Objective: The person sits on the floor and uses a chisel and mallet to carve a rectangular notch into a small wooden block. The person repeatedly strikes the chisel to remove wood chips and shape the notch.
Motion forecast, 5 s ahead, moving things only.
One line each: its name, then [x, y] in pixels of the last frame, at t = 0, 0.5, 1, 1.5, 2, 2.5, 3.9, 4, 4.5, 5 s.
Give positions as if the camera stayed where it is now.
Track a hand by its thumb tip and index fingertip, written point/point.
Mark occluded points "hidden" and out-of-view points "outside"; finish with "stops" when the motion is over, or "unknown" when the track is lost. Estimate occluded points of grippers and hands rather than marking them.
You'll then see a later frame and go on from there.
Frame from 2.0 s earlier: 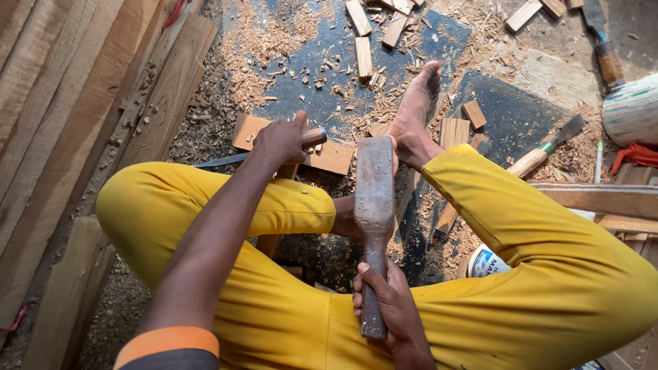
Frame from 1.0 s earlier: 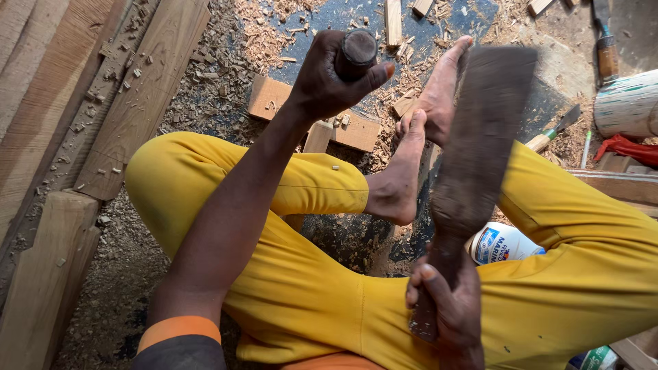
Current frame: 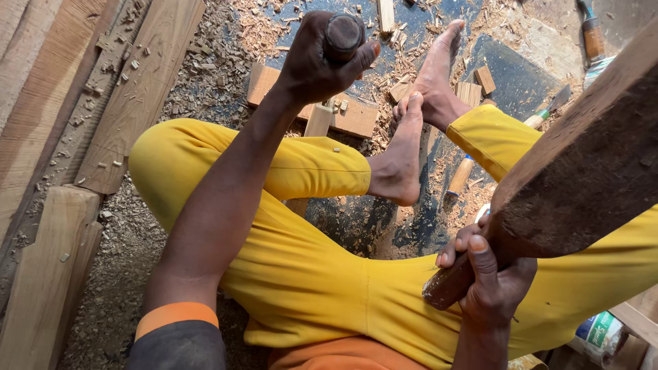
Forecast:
wooden-handled chisel with metal ring: [340, 45] [350, 57] [366, 102] [358, 78] [367, 71] [369, 63] [342, 80] [340, 81] [361, 89] [302, 55]
dark wooden mallet: [571, 180] [567, 182] [517, 138] [486, 130] [503, 131] [524, 120] [401, 85] [417, 88] [566, 153] [580, 205]
left hand: [379, 49]/[358, 63] [376, 71]/[357, 47] [385, 113]/[376, 109] [383, 93]/[371, 91] [387, 86]/[385, 78] [389, 70]/[384, 61] [377, 54]/[360, 67] [371, 73]/[359, 78] [380, 99]/[377, 96] [337, 53]/[322, 49]
right hand: [474, 238]/[485, 220] [460, 235]/[471, 229] [422, 226]/[431, 223] [416, 194]/[446, 190] [435, 181]/[487, 160] [462, 167]/[507, 144] [388, 151]/[422, 130] [408, 156]/[442, 134] [494, 214]/[485, 205] [523, 234]/[526, 210]

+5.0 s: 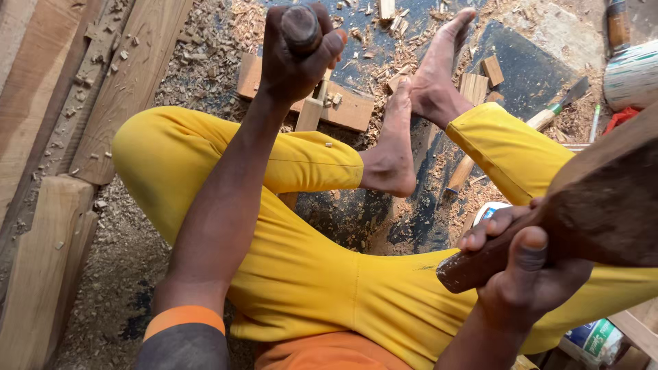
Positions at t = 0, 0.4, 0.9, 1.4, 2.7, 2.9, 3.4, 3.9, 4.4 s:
wooden-handled chisel with metal ring: [303, 39] [319, 51] hidden hidden [355, 30] [364, 68] [331, 48] [351, 79] [360, 66]
dark wooden mallet: [591, 211] [590, 195] [373, 103] [390, 84] [645, 208] [608, 135] [543, 114] [575, 127] [499, 95]
left hand: [340, 38]/[325, 33] [353, 50]/[328, 32] [369, 70]/[366, 38] [383, 56]/[373, 58] [378, 46]/[367, 66] [381, 73]/[367, 78] [363, 56]/[348, 57] [376, 84]/[371, 73] [380, 72]/[365, 78]
right hand: [528, 239]/[532, 212] [484, 237]/[501, 219] [386, 196]/[420, 181] [392, 179]/[423, 157] [518, 241]/[530, 214] [480, 217]/[493, 195] [447, 221]/[456, 206] [434, 213]/[439, 211] [423, 211]/[443, 199]

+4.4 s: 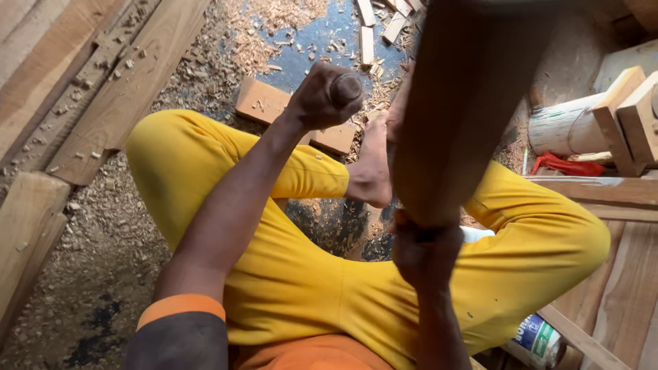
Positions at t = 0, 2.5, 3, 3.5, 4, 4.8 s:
wooden-handled chisel with metal ring: [343, 90] hidden [318, 36] [311, 12] outside [356, 48]
dark wooden mallet: [458, 118] [358, 183] [356, 189] [356, 184] [361, 190] [375, 169]
left hand: [360, 98]/[347, 101] [342, 9]/[334, 19] [350, 20]/[335, 40] outside/[317, 4] [352, 3]/outside [369, 50]/[356, 60]
right hand: [398, 211]/[414, 202] [355, 212]/[350, 226] [353, 215]/[347, 226] [352, 212]/[347, 226] [354, 220]/[348, 231] [364, 207]/[360, 220]

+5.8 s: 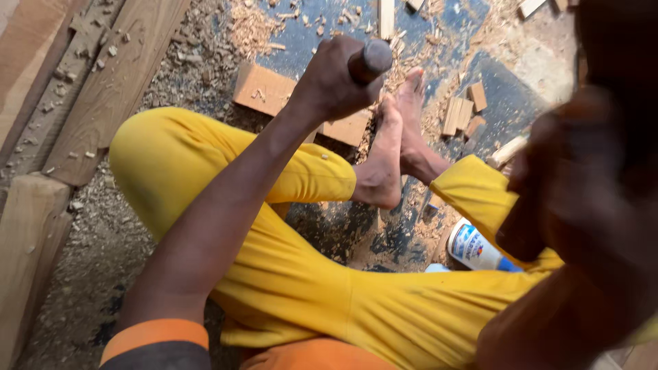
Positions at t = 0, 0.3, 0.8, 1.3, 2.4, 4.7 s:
wooden-handled chisel with metal ring: [364, 66] [349, 69] [327, 151] [367, 133] [347, 162] hidden
dark wooden mallet: [612, 82] [415, 93] [399, 195] [395, 191] [378, 205] [377, 187]
left hand: [372, 73]/[365, 79] [361, 84]/[351, 90] [350, 139]/[339, 144] [416, 110]/[392, 111] [380, 139]/[358, 145] [369, 21]/[358, 38]
right hand: [481, 109]/[493, 96] [407, 167]/[421, 164] [393, 229]/[385, 238] [393, 223]/[384, 235] [377, 234]/[371, 240] [378, 218]/[370, 224]

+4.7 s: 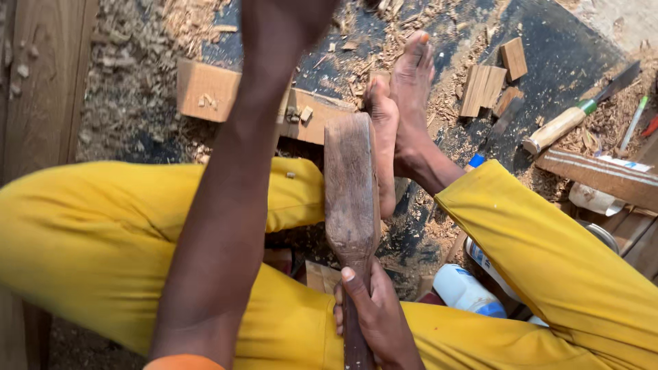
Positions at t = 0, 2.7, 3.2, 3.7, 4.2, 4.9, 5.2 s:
wooden-handled chisel with metal ring: hidden [238, 31] [224, 13] [195, 15] outside [306, 40] [295, 47]
dark wooden mallet: [353, 211] [355, 214] [350, 212] [354, 196] [358, 198] [582, 132] [450, 46]
left hand: outside/[325, 9] outside/[273, 3] outside outside/[263, 23] outside/[275, 9] [332, 50]/[318, 52] [312, 52]/[299, 57]
right hand: [345, 259]/[345, 251] [349, 264]/[349, 260] [362, 84]/[401, 55] [375, 72]/[430, 33] [372, 85]/[424, 38] [473, 248]/[492, 235] [439, 170]/[492, 97]

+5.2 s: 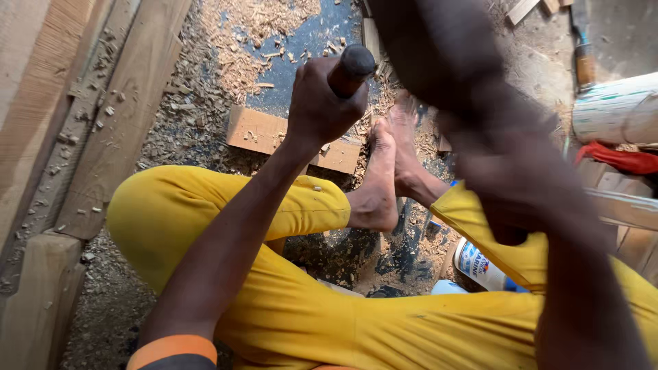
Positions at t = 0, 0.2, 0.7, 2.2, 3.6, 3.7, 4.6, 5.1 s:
wooden-handled chisel with metal ring: [345, 78] [341, 80] [339, 97] [287, 119] [321, 111] [322, 108] [286, 97] [325, 145]
dark wooden mallet: [452, 67] [411, 73] [384, 78] [398, 220] [390, 208] [387, 213] [376, 220] [374, 214]
left hand: [358, 80]/[347, 85] [356, 83]/[343, 93] [358, 96]/[342, 93] [326, 95]/[320, 115] [356, 33]/[355, 48] [361, 27]/[357, 46] [328, 76]/[317, 93] [348, 128]/[338, 137]
right hand: [456, 147]/[482, 96] [434, 151]/[508, 58] [400, 159]/[448, 55] [395, 250]/[416, 220] [391, 241]/[410, 214] [389, 244]/[408, 217] [374, 251]/[398, 220] [372, 255]/[396, 220]

